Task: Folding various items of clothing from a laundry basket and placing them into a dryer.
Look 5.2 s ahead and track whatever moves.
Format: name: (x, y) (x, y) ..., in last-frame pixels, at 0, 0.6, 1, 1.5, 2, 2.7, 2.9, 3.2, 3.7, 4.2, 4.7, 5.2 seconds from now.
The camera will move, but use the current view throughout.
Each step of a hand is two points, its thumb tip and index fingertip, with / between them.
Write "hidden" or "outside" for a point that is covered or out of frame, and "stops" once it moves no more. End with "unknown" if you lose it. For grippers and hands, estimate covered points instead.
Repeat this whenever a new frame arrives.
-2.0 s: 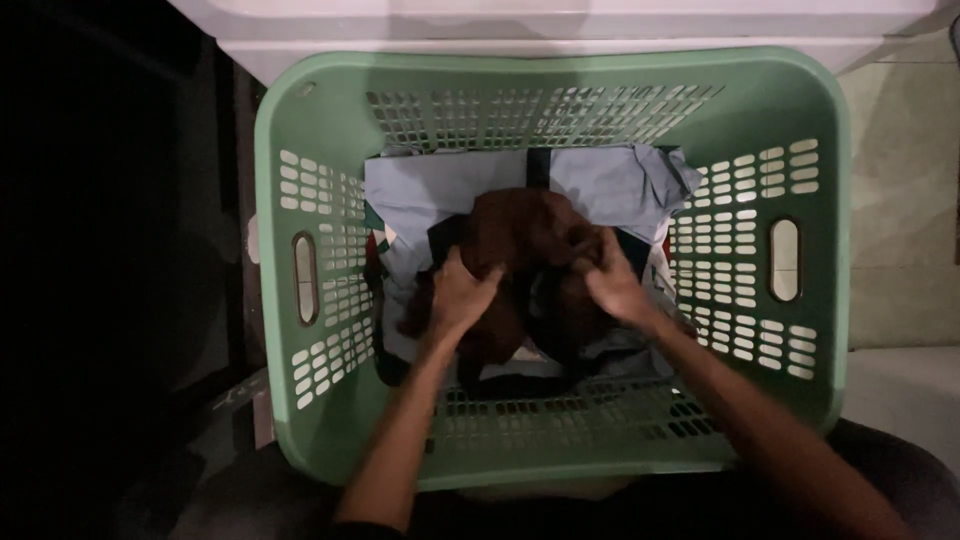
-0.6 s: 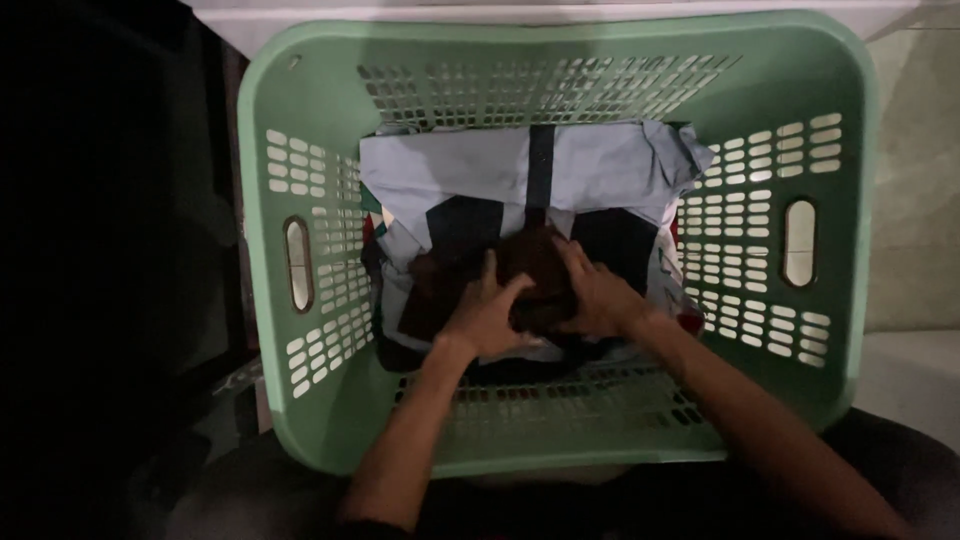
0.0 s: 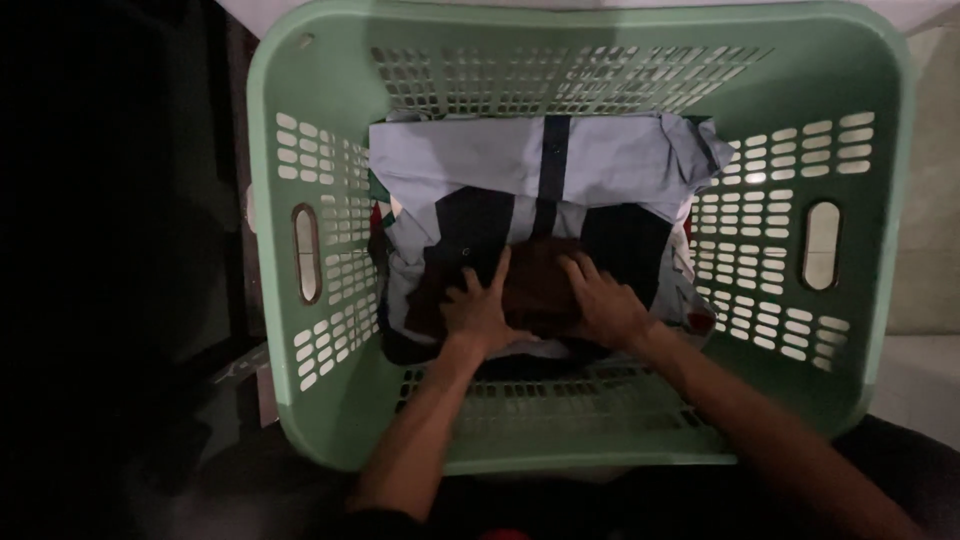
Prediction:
dark brown garment: (525, 285) (522, 275) (518, 170) outside outside outside outside outside outside outside outside outside
left hand: (535, 335)/(502, 250) (504, 292)/(495, 242) (482, 229)/(489, 141) outside unknown
right hand: (585, 322)/(565, 259) (578, 305)/(558, 240) (606, 228)/(573, 126) outside unknown

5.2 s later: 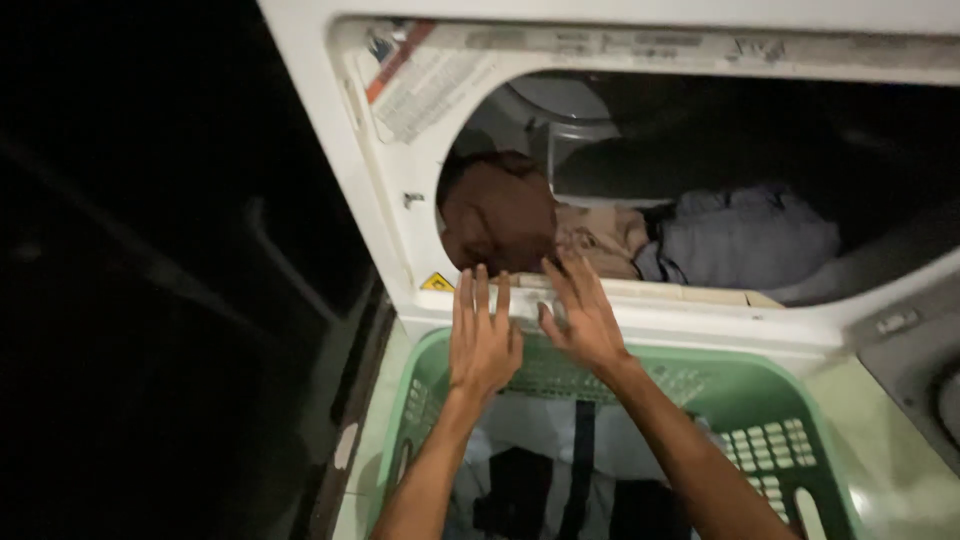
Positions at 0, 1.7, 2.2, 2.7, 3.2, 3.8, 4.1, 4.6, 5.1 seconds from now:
light blue shirt with navy panels: (573, 472) (577, 515) (577, 525) outside outside outside outside outside outside
left hand: (514, 324)/(506, 274) (518, 439)/(521, 428) (520, 447)/(527, 427) (531, 496)/(534, 478) (524, 530)/(529, 515) outside outside outside outside
right hand: (541, 303)/(546, 260) (633, 445)/(628, 430) (634, 454)/(629, 433) (633, 479)/(624, 457) (644, 523)/(638, 511) outside outside outside outside

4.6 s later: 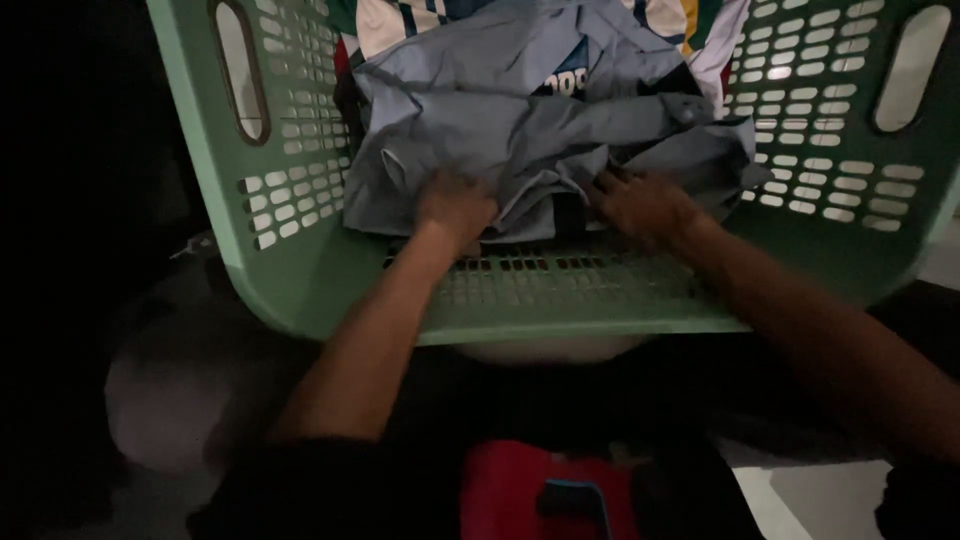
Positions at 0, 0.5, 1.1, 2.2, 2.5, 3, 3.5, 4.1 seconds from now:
light blue shirt with navy panels: (543, 138) (546, 120) (568, 122) (565, 108) (562, 108) (579, 145) (573, 159) (559, 157)
left hand: (460, 230)/(471, 211) (489, 208)/(471, 192) (497, 163)/(485, 76) (488, 148)/(459, 64) (464, 145)/(441, 31) (486, 197)/(529, 151) (512, 201)/(529, 180) (484, 199)/(496, 134)
right hand: (616, 212)/(596, 191) (619, 213)/(617, 196) (634, 116)/(642, 126) (628, 155)/(653, 48) (633, 131)/(646, 76) (645, 132)/(641, 46) (638, 118)/(622, 65) (628, 116)/(627, 103)

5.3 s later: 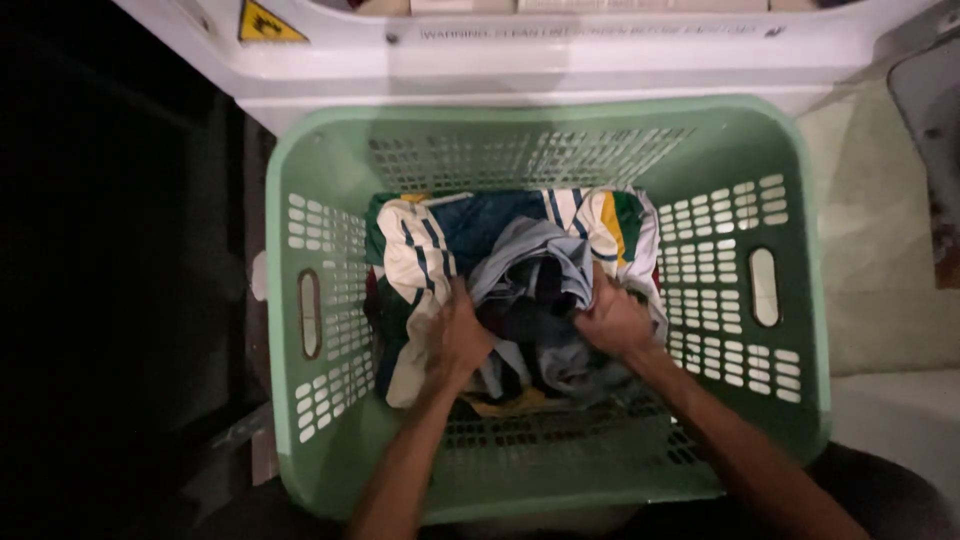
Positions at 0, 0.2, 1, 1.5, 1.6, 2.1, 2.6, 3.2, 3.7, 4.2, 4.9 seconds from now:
light blue shirt with navy panels: (537, 307) (542, 308) (506, 299) (504, 320) (514, 327) (531, 344) (523, 360) (527, 364) (535, 335) (545, 228) outside
left hand: (494, 315)/(457, 270) (528, 324)/(482, 289) (487, 293)/(506, 274) (522, 365)/(517, 318) (515, 352)/(506, 302) (505, 376)/(500, 312) (511, 399)/(487, 317) (506, 394)/(488, 332) (478, 354)/(485, 299) (473, 261)/(477, 186) outside
right hand: (578, 318)/(593, 268) (566, 311)/(582, 265) (558, 360)/(571, 312) (548, 366)/(535, 287) (549, 356)/(534, 274) (538, 379)/(536, 299) (543, 377)/(538, 308) (551, 388)/(548, 313) (552, 367)/(565, 293) (578, 281)/(594, 184) outside

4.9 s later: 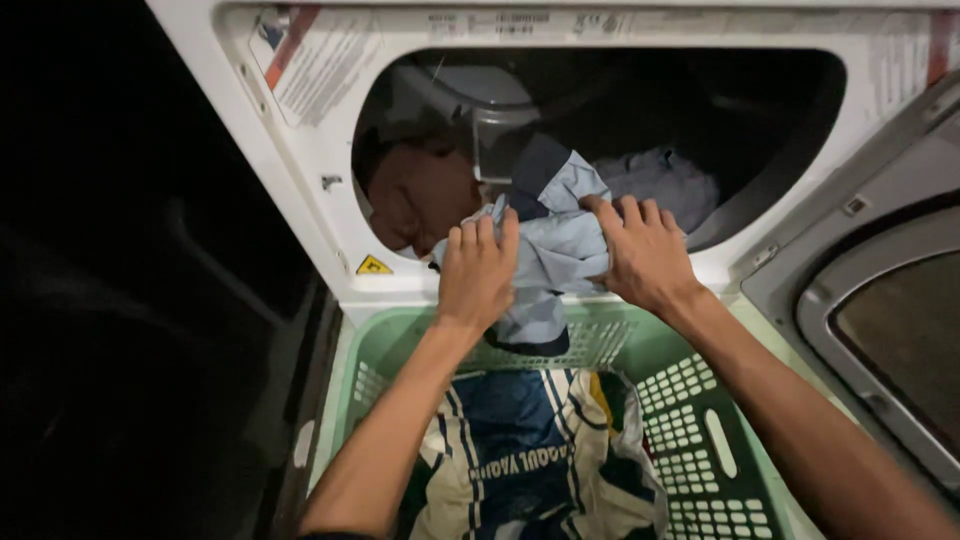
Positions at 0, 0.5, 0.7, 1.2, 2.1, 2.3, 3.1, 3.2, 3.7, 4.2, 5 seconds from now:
light blue shirt with navy panels: (547, 252) (596, 178) (642, 156) (682, 122) (668, 145) (664, 147) (665, 149) (666, 147) (655, 142) (620, 235) (620, 235)
left hand: (501, 258)/(509, 209) (561, 150)/(577, 117) (620, 104)/(635, 88) (694, 89)/(701, 86) (680, 136)/(624, 100) (670, 142)/(616, 126) (665, 171)/(652, 116) (667, 170)/(652, 112) (658, 178)/(646, 118) (600, 226)/(599, 179) (478, 394)/(478, 374)
right hand: (596, 276)/(592, 198) (660, 189)/(656, 110) (703, 171)/(717, 86) (703, 144)/(748, 44) (669, 108)/(701, 74) (662, 107)/(692, 90) (674, 132)/(709, 92) (677, 134)/(713, 88) (660, 159)/(696, 101) (617, 217)/(643, 161) (544, 391)/(538, 370)

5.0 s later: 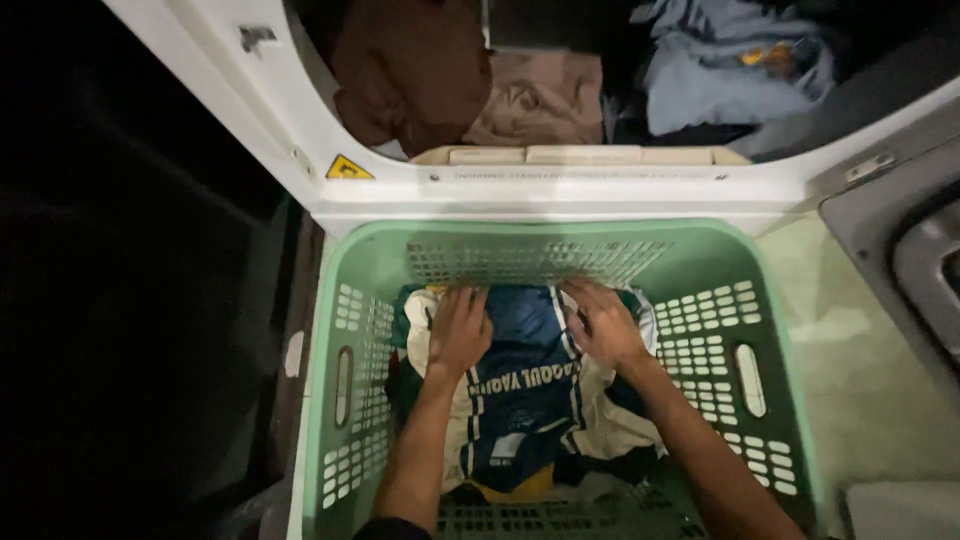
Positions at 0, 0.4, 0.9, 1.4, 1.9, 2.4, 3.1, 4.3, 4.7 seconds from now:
blue, cream and green sports jersey: (522, 387) (512, 384) (515, 391) (525, 456) (520, 479) (515, 475) (518, 470) (520, 445) (523, 453)
left hand: (488, 312)/(488, 288) (467, 322)/(466, 296) (467, 356)/(474, 340) (478, 453)/(480, 454) (473, 529)/(484, 479) (477, 516)/(483, 480) (489, 461)/(488, 434) (475, 462)/(478, 402) (483, 470)/(481, 411)
right hand: (568, 310)/(563, 284) (569, 330)/(574, 291) (573, 334)/(580, 319) (601, 442)/(590, 405) (584, 508)/(571, 464) (572, 501)/(569, 479) (573, 476)/(568, 452) (578, 417)/(564, 381) (576, 463)/(562, 399)

